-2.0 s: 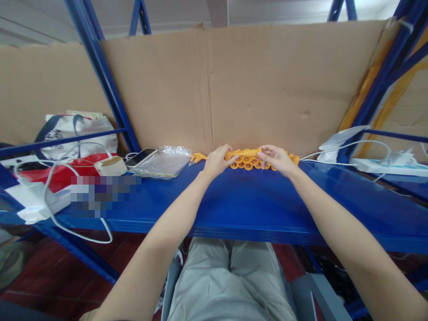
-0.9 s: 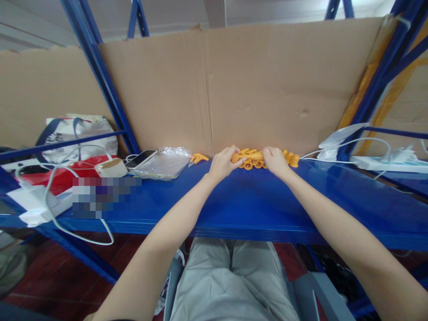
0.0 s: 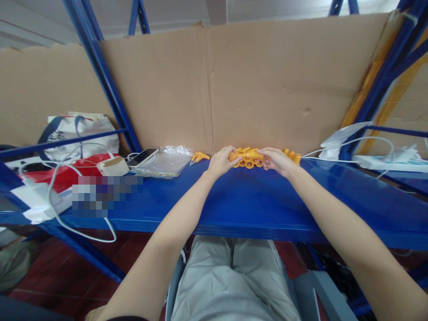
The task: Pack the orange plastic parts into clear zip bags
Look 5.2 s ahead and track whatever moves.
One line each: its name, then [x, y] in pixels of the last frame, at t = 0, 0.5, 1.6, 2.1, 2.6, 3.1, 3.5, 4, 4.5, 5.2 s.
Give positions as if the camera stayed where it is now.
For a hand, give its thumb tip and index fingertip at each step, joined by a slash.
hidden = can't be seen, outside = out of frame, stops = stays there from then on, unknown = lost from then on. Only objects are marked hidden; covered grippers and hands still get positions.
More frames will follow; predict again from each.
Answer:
orange plastic corkscrew, assembled: [249, 154] [249, 153] [269, 147] [265, 152] [263, 151] [263, 153] stops
orange T-handle with metal screw: hidden hidden hidden hidden hidden hidden hidden hidden [204, 163] [227, 173]
orange plastic corkscrew sleeve: hidden hidden hidden [296, 159] [296, 159] [296, 159] [296, 159] [296, 159] [294, 161] [277, 161]
left hand: [240, 158]/[235, 154] [238, 157]/[235, 153] [204, 165]/[201, 161] [205, 166]/[207, 164] [213, 169]/[213, 167] [214, 170]/[214, 168] [214, 170]/[215, 168] [215, 169]/[215, 168] [211, 169]/[213, 164] [218, 175]/[222, 174]
right hand: [256, 151]/[257, 153] [255, 151]/[257, 152] [270, 151]/[272, 146] [259, 159]/[255, 153] [261, 157]/[257, 150] [260, 160]/[256, 154] [274, 150]/[272, 146] [293, 162]/[297, 156] [286, 165]/[293, 167] unknown

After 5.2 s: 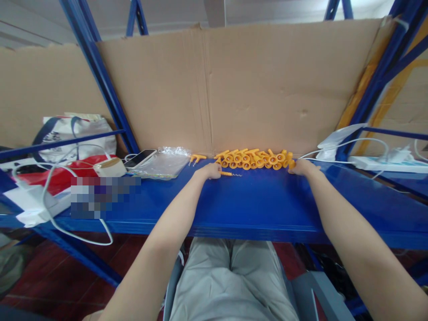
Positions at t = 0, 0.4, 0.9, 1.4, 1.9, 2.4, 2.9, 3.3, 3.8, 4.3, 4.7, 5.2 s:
orange T-handle with metal screw: [225, 174] [232, 165] [231, 166] [234, 164] [234, 163] [233, 160] [232, 160] [233, 157] stops
orange plastic corkscrew sleeve: [274, 162] [263, 163] [260, 161] [253, 163] [253, 162] [252, 158] [251, 158] [251, 155] stops
left hand: [216, 177]/[220, 175] [226, 168]/[228, 165] [226, 168]/[228, 165] [234, 167]/[233, 163] [233, 165]/[233, 161] [232, 164]/[232, 159] [231, 162]/[231, 157] [232, 161]/[232, 155] [234, 160]/[230, 155] stops

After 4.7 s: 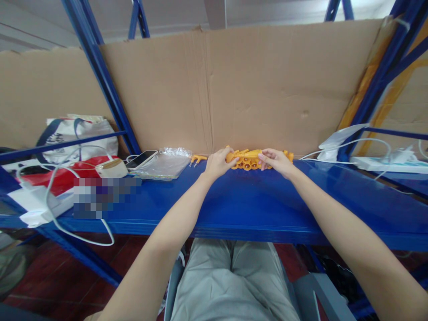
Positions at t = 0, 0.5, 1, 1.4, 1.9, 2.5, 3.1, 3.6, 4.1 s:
orange T-handle with metal screw: [233, 156] [233, 156] [234, 156] [233, 155] [234, 155] [234, 155] [234, 155] [242, 159] [243, 159]
left hand: [236, 158]/[233, 153] [236, 158]/[233, 153] [236, 158]/[233, 153] [236, 158]/[233, 153] [237, 158]/[234, 153] [237, 158]/[234, 152] [237, 158]/[235, 153] [220, 161]/[219, 154] [204, 167]/[197, 160]
right hand: [256, 155]/[257, 157] [255, 159]/[254, 151] [255, 158]/[256, 154] [255, 157]/[257, 153] [257, 151]/[257, 157] [254, 153]/[256, 157] [255, 151]/[257, 156] [262, 148]/[263, 153] [262, 148]/[263, 154]

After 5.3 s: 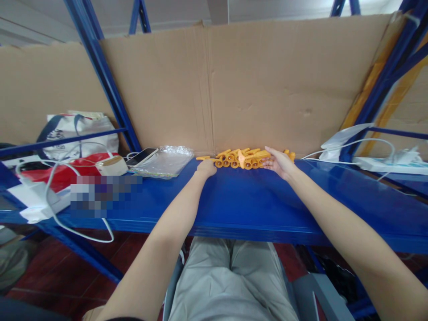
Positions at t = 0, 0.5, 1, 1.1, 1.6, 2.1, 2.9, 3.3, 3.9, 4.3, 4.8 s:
orange T-handle with metal screw: [243, 159] [253, 145] [263, 149] [263, 149] [262, 142] [259, 150] [257, 151] [254, 151] [258, 151] stops
orange plastic corkscrew sleeve: [259, 157] [269, 148] [275, 154] [272, 155] [269, 149] [265, 155] [261, 154] [261, 156] [262, 157] stops
right hand: [264, 148]/[264, 153] [270, 144]/[273, 148] [271, 157]/[273, 149] [270, 158]/[267, 150] [266, 152]/[264, 145] [264, 161]/[256, 151] [254, 159]/[255, 151] [253, 158]/[253, 157] [263, 155]/[257, 154] [255, 157]/[250, 155] [291, 154]/[291, 149]

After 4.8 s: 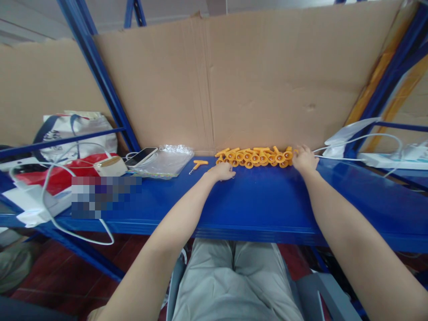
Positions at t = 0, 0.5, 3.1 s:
right hand: [295, 151]/[295, 146] [292, 157]/[288, 156] [295, 151]/[291, 150]

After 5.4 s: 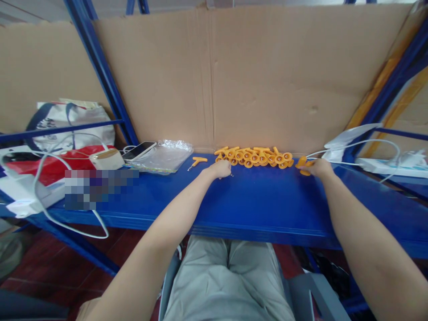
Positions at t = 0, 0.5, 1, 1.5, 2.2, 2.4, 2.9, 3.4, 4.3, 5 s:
orange T-handle with metal screw: [226, 172] [222, 171] [231, 169] [235, 157] [240, 152] stops
orange plastic corkscrew sleeve: [305, 163] [290, 163] [274, 163] [266, 158] [264, 155] stops
left hand: [226, 172]/[229, 174] [215, 169]/[218, 166] [225, 171]/[226, 170] [231, 159]/[232, 153] [238, 157]/[239, 150] [238, 158]/[240, 152] [236, 155]/[236, 149] [240, 155]/[236, 149] stops

